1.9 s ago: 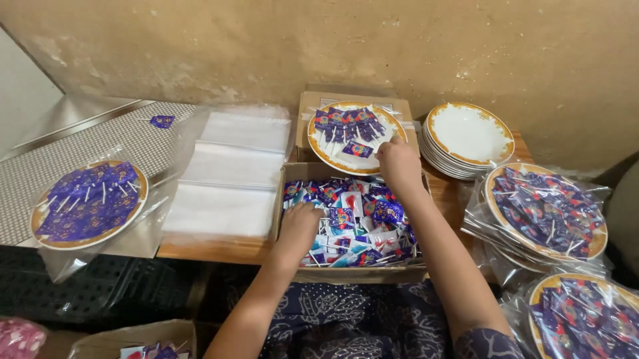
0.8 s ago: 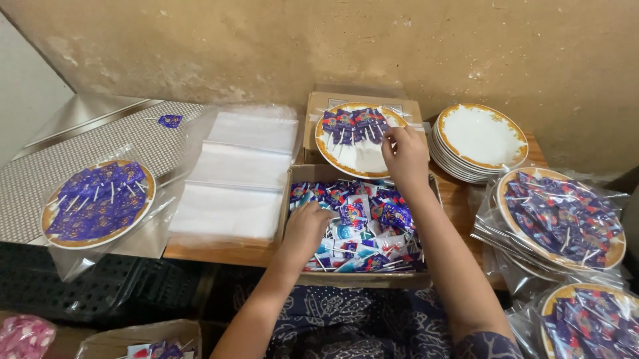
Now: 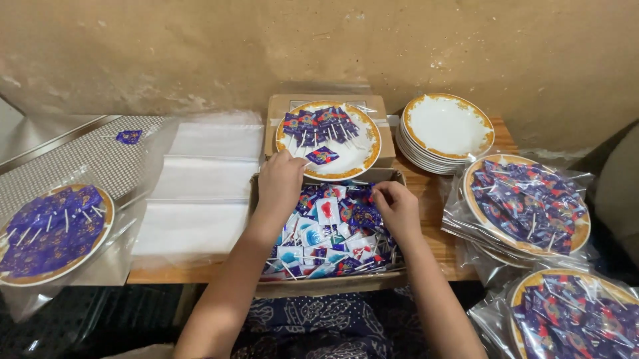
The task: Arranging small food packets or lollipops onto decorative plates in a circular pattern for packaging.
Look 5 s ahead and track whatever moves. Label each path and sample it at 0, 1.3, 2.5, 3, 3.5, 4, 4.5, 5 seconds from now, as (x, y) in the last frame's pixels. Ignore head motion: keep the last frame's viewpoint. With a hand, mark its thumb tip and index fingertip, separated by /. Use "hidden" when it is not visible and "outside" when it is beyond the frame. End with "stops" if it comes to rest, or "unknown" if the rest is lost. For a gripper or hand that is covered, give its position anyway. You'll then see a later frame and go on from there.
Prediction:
purple wrapped lollipop: (321, 156) (309, 135) stops
purple wrapped lollipop: hidden hidden (354, 203) (346, 159) stops
purple wrapped lollipop: hidden hidden hidden hidden (302, 217) (308, 210) (365, 159) (345, 153)
left hand: (301, 168)/(305, 167) (317, 207)/(316, 184) (316, 243)/(314, 227) (316, 233)/(317, 226) (306, 218)/(308, 212) (306, 217)/(302, 196) (305, 215)/(306, 201) (303, 215)/(309, 205)
right hand: (373, 192)/(373, 189) (366, 204)/(364, 201) (361, 207)/(363, 200) (354, 165)/(351, 162) (358, 158)/(357, 157) (319, 212)/(315, 205) (374, 156)/(374, 152) (361, 158)/(359, 155)

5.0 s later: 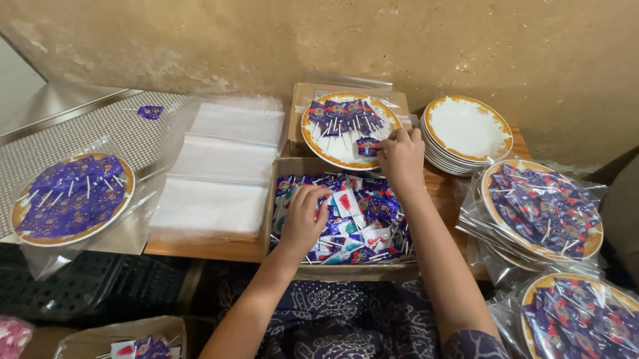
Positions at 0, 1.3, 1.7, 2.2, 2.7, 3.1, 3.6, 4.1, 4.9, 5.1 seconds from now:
purple wrapped lollipop: hidden (347, 186) (348, 183) (372, 154) (351, 144) (352, 141) (348, 142) (355, 143) stops
purple wrapped lollipop: hidden hidden hidden hidden (324, 193) (322, 195) (318, 195) (319, 197) (346, 149) (340, 152)
left hand: (324, 201)/(332, 192) (320, 216)/(322, 202) (327, 218)/(331, 200) (322, 208)/(331, 194) (316, 201)/(323, 182) (316, 202)/(323, 184) (319, 197)/(319, 190) (325, 195)/(322, 193) (338, 154)/(347, 147) (334, 156)/(341, 152)
right hand: (381, 152)/(380, 149) (342, 208)/(340, 203) (360, 183)/(356, 177) (378, 159)/(378, 153) (357, 146)/(355, 145) (361, 152)/(356, 148) (352, 150)/(350, 145) (394, 193)/(390, 190) (382, 204)/(383, 192) (382, 204)/(384, 192)

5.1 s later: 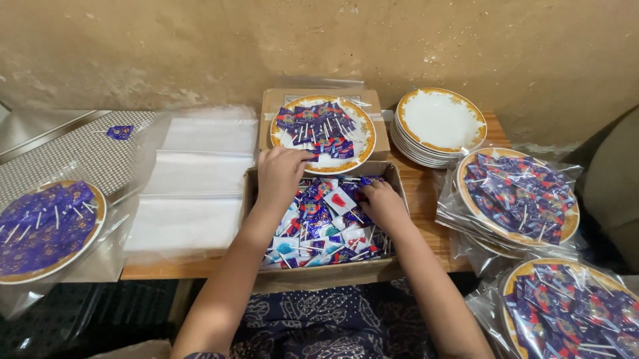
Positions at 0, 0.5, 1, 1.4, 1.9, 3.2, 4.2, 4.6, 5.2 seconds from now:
blue lollipop in purple wrapper: hidden hidden (358, 193) (359, 197) (342, 192) (307, 154) (303, 149) stops
blue lollipop in purple wrapper: hidden hidden hidden hidden hidden (303, 220) (280, 199) (302, 153) (297, 149)
left hand: (305, 163)/(311, 158) (322, 159)/(317, 154) (275, 200)/(269, 197) (283, 209)/(289, 196) (303, 221)/(305, 219) (300, 226)/(299, 216) (280, 204)/(276, 195) (277, 204)/(271, 190) (272, 204)/(273, 194)
right hand: (361, 205)/(362, 192) (364, 205)/(363, 192) (368, 199)/(360, 179) (363, 201)/(359, 179) (340, 202)/(339, 194) (318, 156)/(314, 156) (283, 202)/(289, 189) (310, 157)/(314, 154) (308, 156)/(310, 158)

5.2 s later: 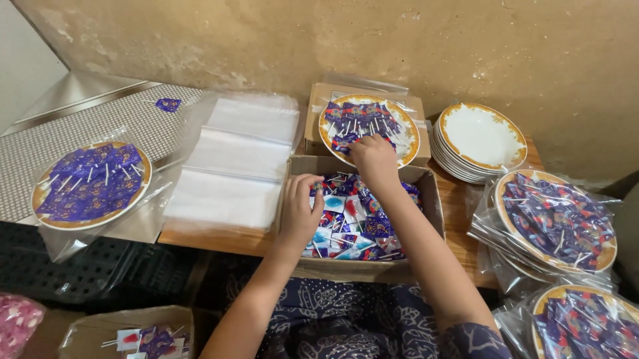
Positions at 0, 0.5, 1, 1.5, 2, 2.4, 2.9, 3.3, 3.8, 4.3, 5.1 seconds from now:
purple wrapped lollipop: hidden hidden hidden hidden (387, 174) (424, 158) (417, 159) (406, 150) stops
purple wrapped lollipop: hidden hidden hidden hidden hidden hidden (316, 181) (327, 183) (340, 192) (365, 168) (370, 161)
left hand: (319, 190)/(323, 180) (311, 189)/(318, 181) (318, 195)/(327, 186) (321, 201)/(321, 175) (319, 198)/(321, 189) (318, 194)/(320, 193) (323, 179)/(324, 177) (322, 180)/(325, 175) (333, 193)/(344, 189) (361, 171)/(367, 167) (378, 165)/(373, 159)
right hand: (353, 151)/(354, 153) (355, 153)/(349, 147) (376, 197)/(372, 187) (344, 215)/(341, 187) (383, 182)/(386, 175) (437, 167)/(435, 156) (421, 166)/(420, 162) (403, 163)/(403, 156) (396, 160)/(398, 154) (408, 162)/(405, 160) (415, 162)/(413, 165)

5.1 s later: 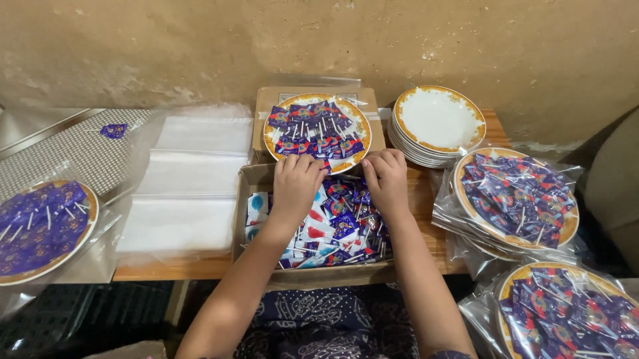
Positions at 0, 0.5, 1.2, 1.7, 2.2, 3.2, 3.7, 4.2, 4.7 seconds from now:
blue lollipop in purple wrapper: hidden hidden hidden hidden (349, 139) (318, 158) stops
blue lollipop in purple wrapper: hidden hidden hidden hidden hidden hidden hidden (284, 203) (268, 182)
left hand: (327, 169)/(322, 163) (335, 172)/(327, 158) (309, 222)/(316, 208) (309, 219)/(312, 209) (287, 200)/(293, 193) (282, 203)/(286, 200) (278, 203)/(284, 201) (285, 219)/(283, 202) (267, 190)/(260, 180)
right hand: (363, 161)/(362, 164) (364, 162)/(363, 165) (329, 223)/(331, 199) (337, 211)/(330, 200) (347, 151)/(359, 140) (321, 153)/(317, 153) (306, 168)/(311, 153) (292, 202)/(297, 201) (293, 223)/(285, 224)

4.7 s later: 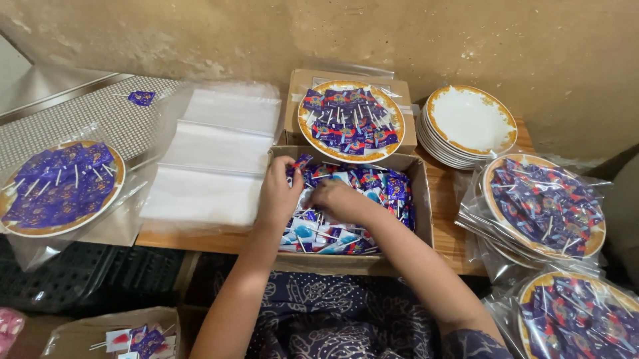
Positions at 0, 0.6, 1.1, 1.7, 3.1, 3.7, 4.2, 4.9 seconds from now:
blue lollipop in purple wrapper: (300, 165) (291, 170) (313, 148) (342, 140) (328, 136) stops
blue lollipop in purple wrapper: hidden hidden hidden (322, 205) (383, 148) (376, 141) stops
left hand: (298, 172)/(293, 162) (304, 174)/(290, 163) (307, 157)/(304, 158) (342, 135)/(345, 134) (311, 178)/(321, 177) (312, 180)/(321, 179) (314, 189)/(321, 187) (326, 200)/(333, 191)
right hand: (318, 208)/(310, 208) (322, 215)/(323, 209) (321, 220)/(324, 208) (318, 219)/(322, 212) (381, 151)/(382, 136) (381, 141)/(377, 141) (368, 162)/(367, 160) (353, 193)/(353, 188)

